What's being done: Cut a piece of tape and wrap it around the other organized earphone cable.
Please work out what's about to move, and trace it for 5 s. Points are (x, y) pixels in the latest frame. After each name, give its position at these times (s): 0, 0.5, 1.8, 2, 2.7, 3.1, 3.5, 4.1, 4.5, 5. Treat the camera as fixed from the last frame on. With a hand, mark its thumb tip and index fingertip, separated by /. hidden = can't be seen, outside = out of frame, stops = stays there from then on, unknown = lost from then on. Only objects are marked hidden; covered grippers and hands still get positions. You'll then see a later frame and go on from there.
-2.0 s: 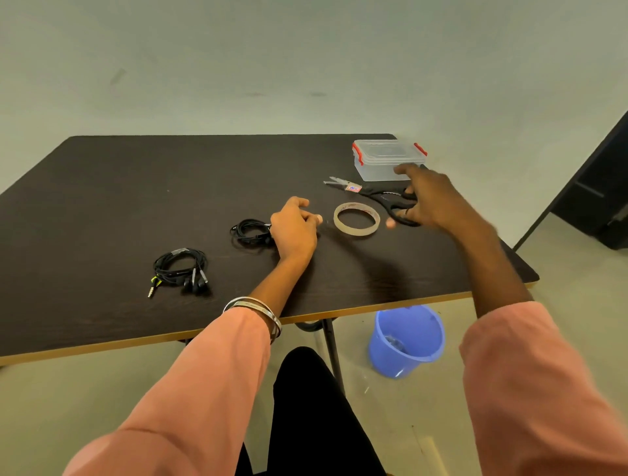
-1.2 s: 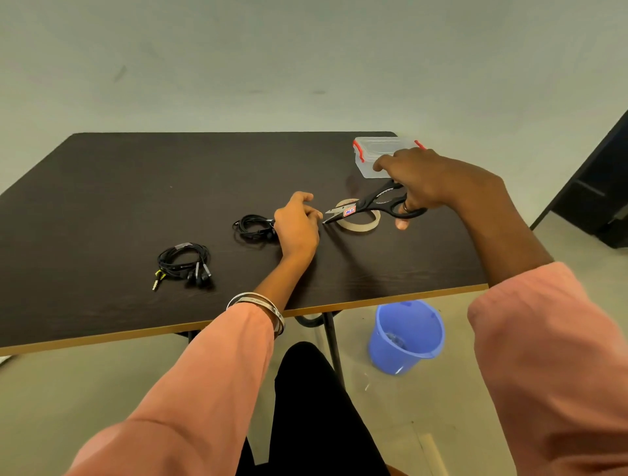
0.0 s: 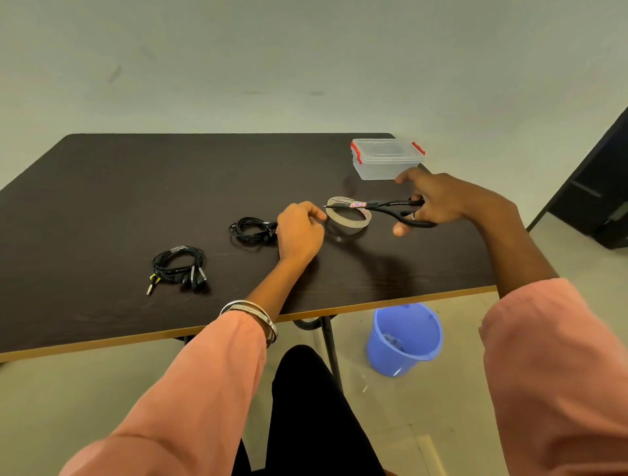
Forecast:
black-handled scissors: (378, 207) (374, 205) (417, 224) stops
small piece of clear tape: (324, 213) hidden (307, 209) (272, 203) (226, 197) (248, 188) (263, 184) (258, 186) (255, 184) (252, 198)
coiled black earphones: (253, 232) (253, 232) (253, 232) (253, 232) (253, 232) (253, 232) (253, 232) (250, 220) stops
left hand: (307, 219)/(322, 216) (328, 230)/(342, 210) (306, 206)/(304, 190) (267, 199)/(259, 181) (220, 201)/(230, 196) (240, 195)/(248, 197) (238, 200)/(236, 201) (248, 208)/(251, 204) (243, 209)/(249, 204) (248, 208)/(254, 202)
right hand: (390, 234)/(395, 181) (384, 227)/(395, 174) (304, 229)/(303, 202) (273, 207)/(270, 182) (235, 193)/(230, 194) (258, 183)/(253, 182) (266, 187)/(271, 174) (258, 209)/(263, 174) (257, 204)/(259, 173) (256, 203)/(256, 186)

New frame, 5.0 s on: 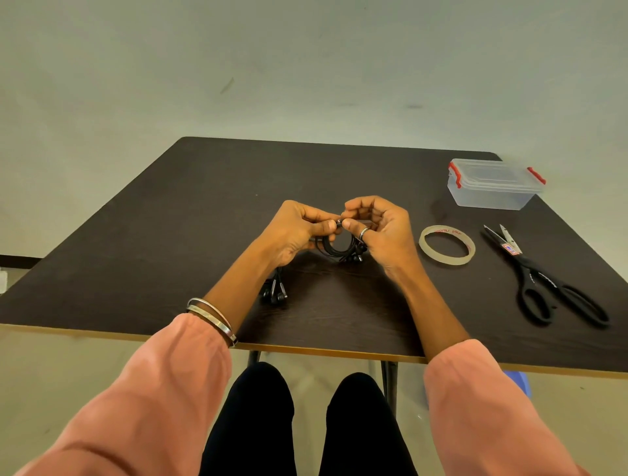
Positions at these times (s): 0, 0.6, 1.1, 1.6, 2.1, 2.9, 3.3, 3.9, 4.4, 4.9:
small piece of clear tape: (341, 218) (348, 222) (356, 225) (350, 225) (344, 224) (345, 227) (350, 229) (337, 230) (337, 250) hidden
coiled black earphones: (339, 241) (342, 245) (351, 247) (353, 242) (348, 240) (344, 246) (346, 245) (335, 249) (335, 267) (342, 267)
left hand: (335, 227)/(341, 222) (339, 229)/(343, 222) (341, 230)/(350, 216) (343, 221)/(341, 214) (340, 228)/(340, 243) (339, 232)/(343, 230) (341, 233)/(346, 225) (330, 234)/(334, 224) (331, 249)/(333, 248) (337, 196)/(343, 202)
right hand: (344, 223)/(347, 207) (353, 215)/(354, 208) (357, 221)/(363, 208) (347, 234)/(371, 173) (351, 235)/(347, 207) (350, 223)/(347, 223) (366, 229)/(357, 212) (343, 232)/(340, 235) (342, 246)/(339, 253) (400, 201)/(390, 217)

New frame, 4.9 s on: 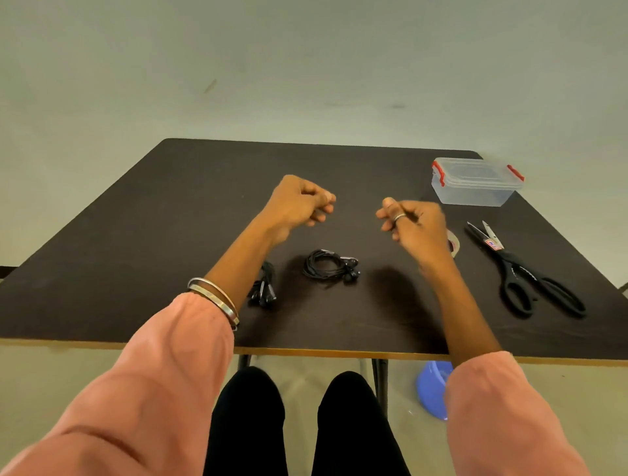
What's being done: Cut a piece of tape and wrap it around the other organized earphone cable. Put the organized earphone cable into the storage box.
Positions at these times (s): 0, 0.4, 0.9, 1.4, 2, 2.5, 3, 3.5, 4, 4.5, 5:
coiled black earphones with yellow-marked plug: (262, 286) (262, 286) (262, 286) (262, 286) (262, 286) (262, 286) (262, 286) (262, 286) (262, 286) (262, 286) (250, 280)
clear plastic box with red latches: (474, 187) (474, 187) (470, 185) (360, 184) (290, 214) (292, 214) (289, 212) stops
clear plastic lid: (477, 173) (477, 173) (472, 169) (361, 166) (289, 198) (291, 197) (288, 195) (297, 176) (358, 195) (351, 205) (351, 205)
left hand: (325, 195)/(331, 201) (415, 177)/(419, 181) (443, 170)/(438, 171) (325, 158)/(322, 163) (247, 195)/(245, 201) (243, 204)/(244, 209) (275, 226)/(241, 171) (274, 229)/(239, 174) (272, 230)/(239, 176) (258, 231)/(232, 176) (253, 254)/(253, 247)
right hand: (387, 199)/(378, 215) (517, 182)/(516, 185) (512, 173)/(513, 175) (401, 174)/(411, 166) (337, 199)/(334, 201) (346, 207)/(338, 208) (313, 221)/(317, 193) (330, 190)/(327, 188) (392, 193)/(381, 208) (372, 203)/(367, 199) (330, 251)/(328, 246)

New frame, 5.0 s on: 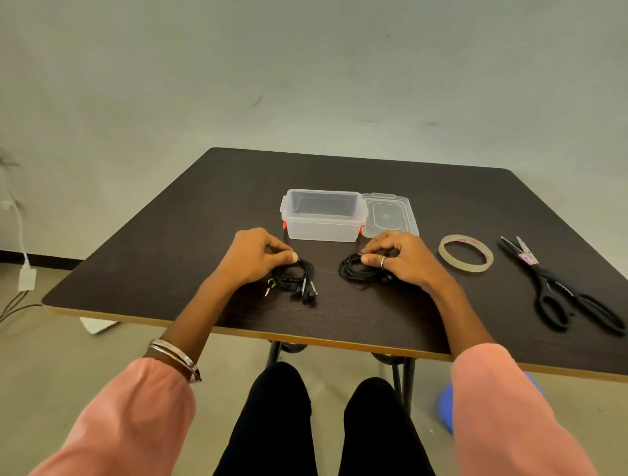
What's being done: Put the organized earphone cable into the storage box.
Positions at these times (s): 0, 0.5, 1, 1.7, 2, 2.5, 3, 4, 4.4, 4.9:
coiled black earphones: (363, 269) (369, 230) (384, 188) (367, 192) (344, 191) (324, 212) (326, 212) (326, 212) (326, 212) hidden
coiled black earphones with yellow-marked plug: (292, 278) (299, 233) (327, 194) (316, 216) (311, 218) (311, 218) (311, 218) (311, 218) (311, 218) hidden
clear plastic lid: (390, 216) (390, 216) (390, 216) (390, 216) (390, 216) (390, 216) (387, 214) (388, 146) (327, 176) (322, 200)
left hand: (293, 255)/(292, 249) (300, 217)/(301, 212) (318, 181)/(318, 185) (295, 211)/(289, 199) (293, 196)/(290, 195) (292, 193)/(291, 186) (318, 167)/(322, 170) (336, 104)/(345, 134) (295, 141)/(305, 172) (289, 195)/(292, 202)
right hand: (364, 257)/(361, 252) (373, 222)/(374, 213) (388, 180)/(392, 172) (371, 181)/(374, 174) (349, 182)/(352, 172) (341, 204)/(338, 201) (400, 209)/(411, 204) (412, 153)/(411, 139) (342, 200)/(339, 186) (345, 221)/(329, 214)

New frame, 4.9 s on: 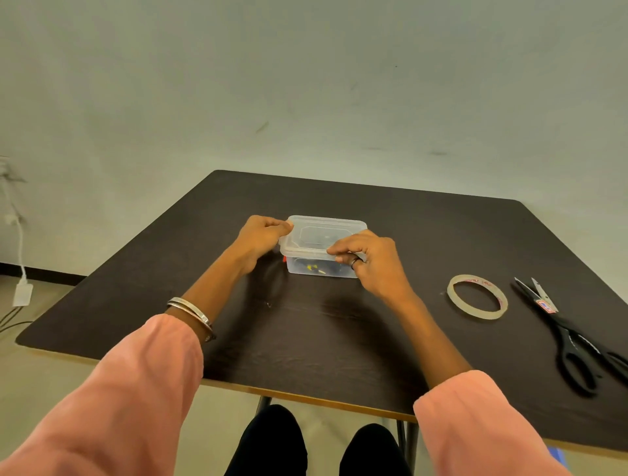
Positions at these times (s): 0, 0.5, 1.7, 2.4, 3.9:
black-handled scissors: (564, 329) (564, 329) (564, 329) (564, 329) (594, 338)
roll of clear tape: (478, 296) (478, 296) (478, 296) (478, 296) (531, 304)
clear plastic box with red latches: (324, 254) (327, 254) (327, 254) (439, 224) (526, 247)
clear plastic lid: (324, 237) (329, 237) (327, 237) (445, 206) (530, 232)
left hand: (290, 226)/(293, 232) (292, 229)/(287, 243) (281, 225)/(280, 237) (387, 188)/(403, 206) (518, 311)/(518, 310)
right hand: (349, 256)/(332, 250) (367, 238)/(364, 249) (366, 233)/(370, 245) (481, 211)/(482, 209) (548, 304)/(574, 322)

